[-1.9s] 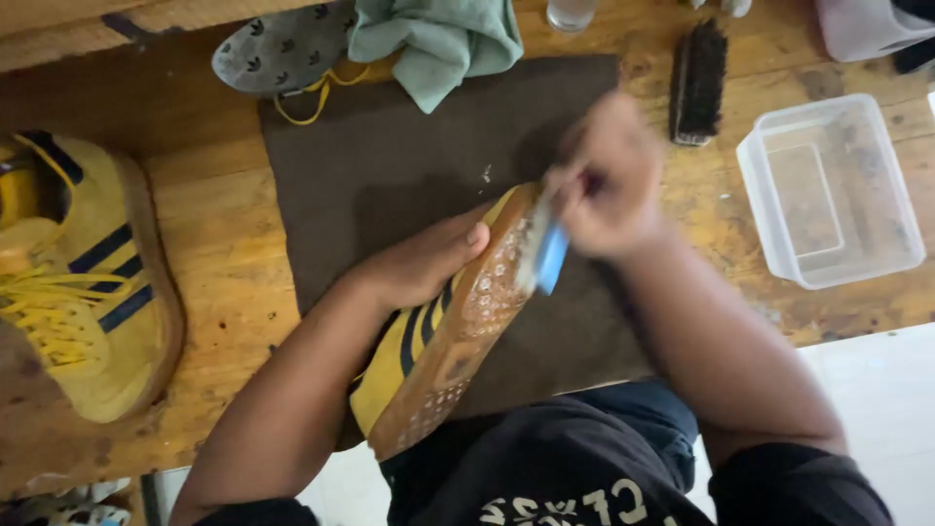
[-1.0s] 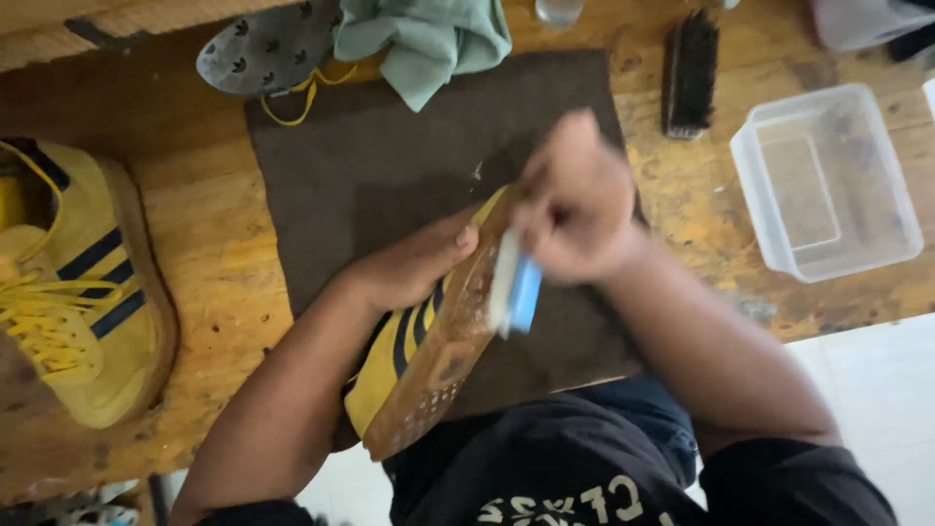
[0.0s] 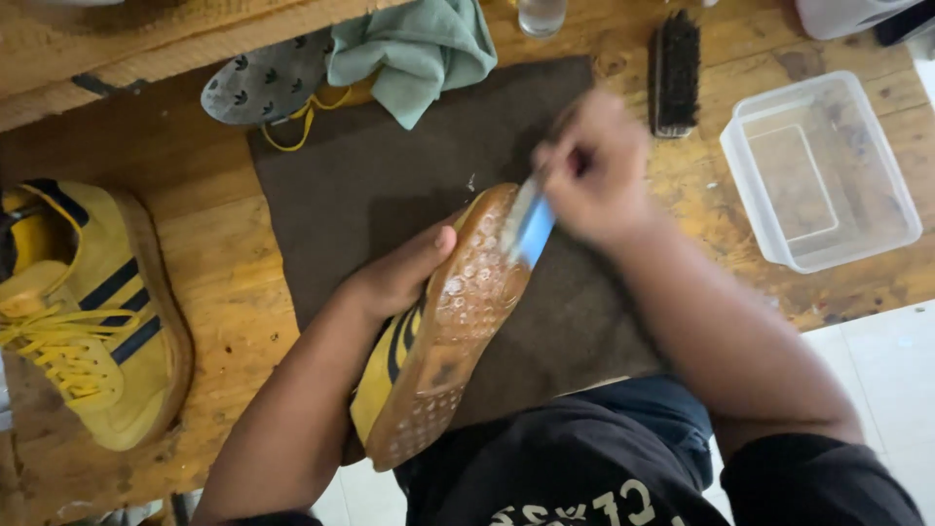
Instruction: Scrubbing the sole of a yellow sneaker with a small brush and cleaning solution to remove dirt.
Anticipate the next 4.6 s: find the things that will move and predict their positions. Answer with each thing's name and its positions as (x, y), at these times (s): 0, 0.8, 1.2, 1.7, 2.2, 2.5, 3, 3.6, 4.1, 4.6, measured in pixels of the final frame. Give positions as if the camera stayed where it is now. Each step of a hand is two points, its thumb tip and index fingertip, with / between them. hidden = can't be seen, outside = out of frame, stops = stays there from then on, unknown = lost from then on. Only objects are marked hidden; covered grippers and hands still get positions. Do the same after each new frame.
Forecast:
yellow sneaker with black stripes and gum sole: (443, 327) (435, 319) (430, 320) (420, 323) (428, 313) (419, 319) (429, 319) (420, 323) (419, 323) (427, 320)
small blue scrub brush with red grip: (538, 212) (535, 208) (531, 218) (496, 296) (509, 268) (471, 332) (513, 257) (496, 282) (472, 317) (513, 253)
left hand: (450, 234)/(514, 221) (438, 213)/(492, 225) (429, 205)/(488, 230) (431, 208)/(480, 217) (429, 195)/(487, 204) (429, 200)/(484, 220) (440, 193)/(496, 212) (445, 199)/(492, 208) (447, 193)/(502, 203) (440, 196)/(501, 198)
right hand: (545, 141)/(565, 171) (539, 148)/(568, 162) (538, 155)/(555, 170) (477, 258)/(512, 255) (512, 230)/(539, 220) (458, 306)/(489, 297) (515, 215)/(541, 215) (499, 228)/(522, 230) (462, 290)/(497, 282) (519, 203)/(549, 209)

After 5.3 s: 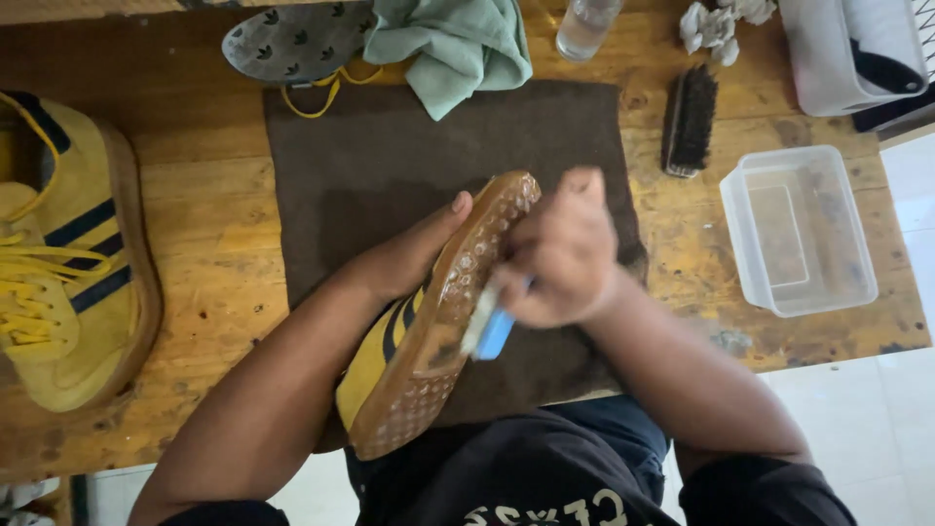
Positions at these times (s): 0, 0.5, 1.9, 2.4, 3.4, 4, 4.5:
small blue scrub brush with red grip: (495, 311) (542, 249) (521, 276) (500, 330) (561, 225) (497, 308) (539, 254)
left hand: (492, 200)/(530, 209) (488, 206)/(531, 205) (476, 191)/(517, 215) (452, 198)/(492, 237) (491, 190)/(531, 210) (475, 200)/(511, 205) (487, 193)/(535, 201)
right hand: (496, 276)/(518, 277) (560, 202)/(582, 211) (536, 222)/(556, 229) (497, 298)/(518, 292) (576, 180)/(603, 196) (497, 268)/(524, 276) (550, 203)/(575, 217)

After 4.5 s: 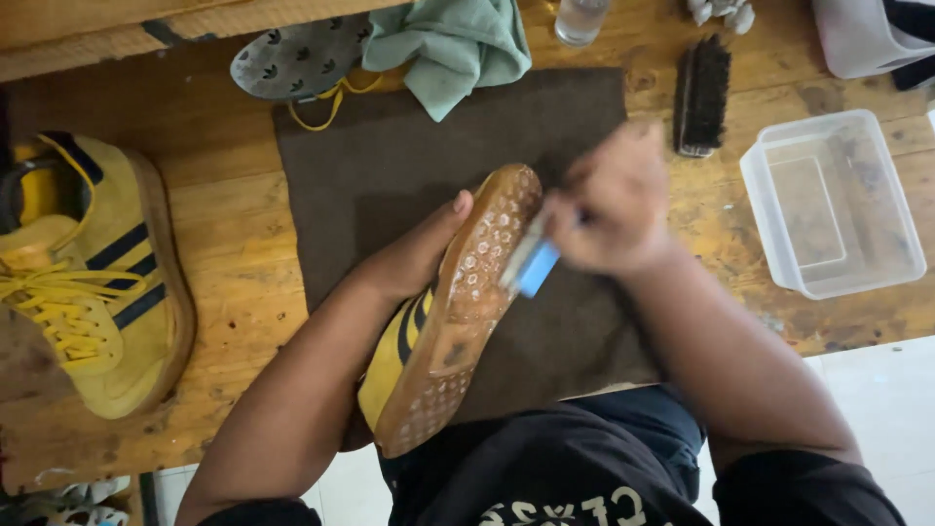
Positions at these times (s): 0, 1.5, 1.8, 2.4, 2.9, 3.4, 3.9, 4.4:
small blue scrub brush with red grip: (539, 250) (494, 329) (511, 297) (493, 339) (528, 276) (542, 256) (505, 295) (484, 340)
left hand: (482, 193)/(534, 196) (510, 209)/(536, 189) (511, 205)/(538, 190) (501, 205)/(532, 195) (497, 209)/(529, 192) (487, 209)/(527, 195) (469, 195)/(518, 225) (476, 197)/(525, 204)
right hand: (546, 199)/(575, 210) (483, 283)/(522, 281) (524, 245)/(558, 254) (503, 304)/(532, 294) (545, 232)/(577, 238) (550, 226)/(583, 231) (543, 244)/(552, 252) (486, 304)/(514, 306)

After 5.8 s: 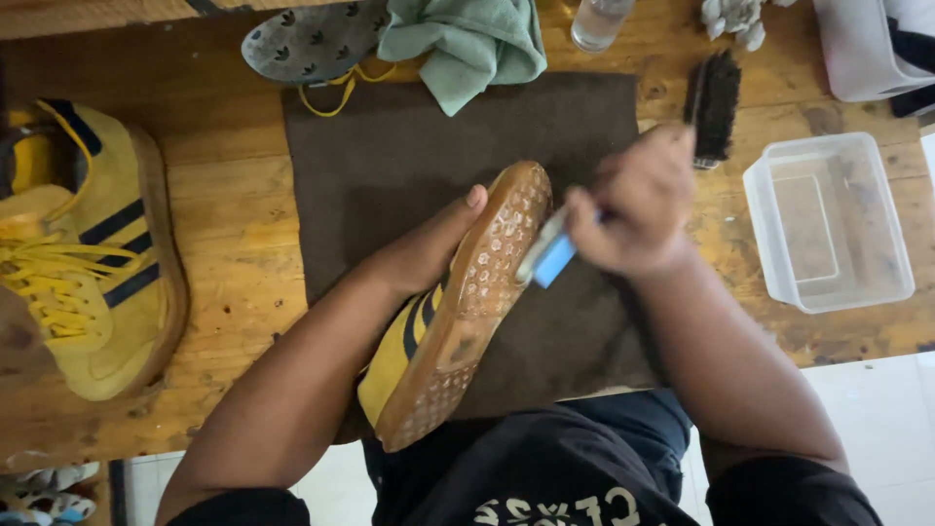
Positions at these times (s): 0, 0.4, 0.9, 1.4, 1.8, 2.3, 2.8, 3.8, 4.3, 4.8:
yellow sneaker with black stripes and gum sole: (454, 310) (456, 311) (459, 317) (453, 321) (455, 321) (451, 321) (458, 316) (431, 312) (433, 304) (441, 303)
small blue scrub brush with red grip: (557, 244) (556, 235) (575, 206) (541, 262) (544, 244) (541, 270) (565, 217) (533, 269) (521, 293) (539, 261)
left hand: (507, 188)/(549, 205) (515, 198)/(544, 206) (517, 211)/(550, 197) (520, 207)/(551, 201) (516, 209)/(551, 200) (504, 207)/(544, 209) (497, 197)/(543, 204) (460, 189)/(504, 213) (459, 187)/(515, 212) (465, 169)/(508, 194)
right hand: (570, 201)/(600, 209) (580, 185)/(605, 202) (595, 148)/(616, 172) (548, 194)/(565, 216) (553, 177)/(572, 200) (541, 214)/(564, 229) (579, 159)/(589, 177) (549, 216)/(565, 227) (518, 260)/(544, 260) (552, 229)/(577, 219)

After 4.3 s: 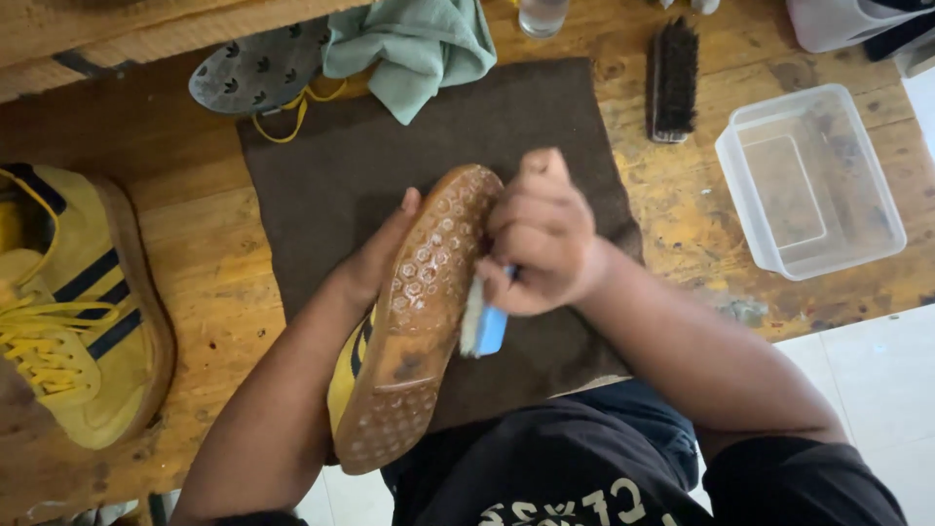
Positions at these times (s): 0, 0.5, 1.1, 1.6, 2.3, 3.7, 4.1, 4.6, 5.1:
yellow sneaker with black stripes and gum sole: (412, 320) (421, 317) (415, 323) (413, 326) (420, 328) (421, 309) (404, 274) (393, 275) (416, 270)
small blue scrub brush with red grip: (488, 302) (471, 275) (412, 319) (422, 338) (387, 318) (521, 164) (519, 133) (518, 102) (391, 171)
left hand: (420, 200)/(485, 216) (423, 182)/(478, 198) (428, 196)/(482, 227) (438, 199)/(490, 220) (452, 196)/(494, 199) (411, 173)/(469, 186) (330, 136)/(413, 126) (308, 137)/(414, 129) (342, 125)/(434, 125)
right hand: (478, 271)/(510, 266) (510, 234)/(538, 219) (493, 254)/(501, 241) (463, 300)/(491, 291) (500, 224)/(531, 223) (611, 81)/(620, 123) (590, 121)/(586, 101) (583, 110)/(589, 97) (520, 109)/(551, 108)

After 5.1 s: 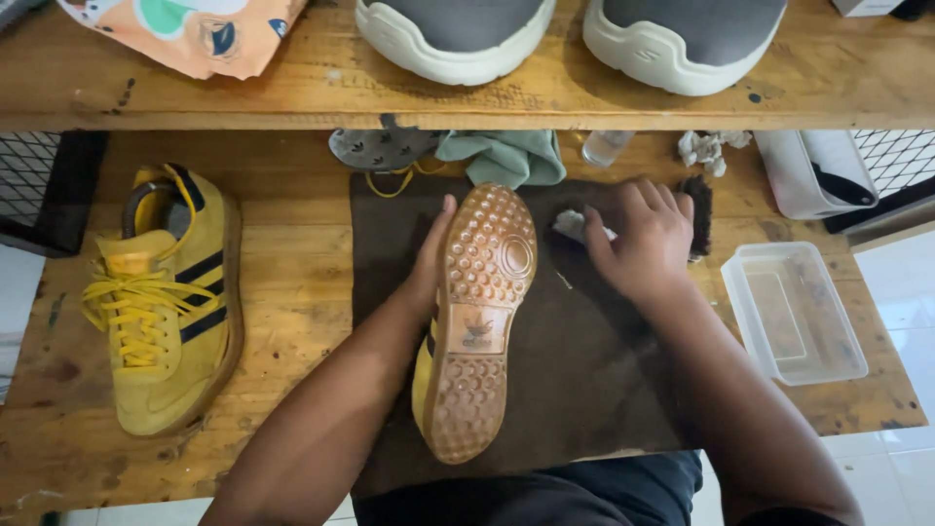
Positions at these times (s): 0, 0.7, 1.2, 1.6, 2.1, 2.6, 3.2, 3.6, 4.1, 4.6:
yellow sneaker with black stripes and gum sole: (476, 323) (477, 327) (480, 324) (475, 328) (476, 340) (479, 344) stops
small blue scrub brush with red grip: (584, 229) (678, 243) stops
light green cloth: (503, 155) (499, 154) (540, 175) (543, 181) (563, 190) (556, 194) (554, 190) (558, 191) (564, 186) (567, 185)
left hand: (455, 195)/(513, 210) (464, 193)/(517, 212) (463, 193)/(510, 207) (468, 195)/(523, 218) (515, 202)/(541, 236) (528, 207)/(551, 252) (529, 219)/(548, 258) (548, 230)/(557, 256) (541, 233)/(553, 253) (537, 226)/(549, 258)
right hand: (590, 213)/(615, 217) (557, 131)/(539, 124) (596, 216)/(614, 221) (576, 256)/(562, 236) (630, 238)/(623, 249) (597, 233)/(613, 225) (558, 250)/(565, 233) (556, 265)/(551, 257) (562, 266)/(556, 256) (561, 251)/(559, 245)

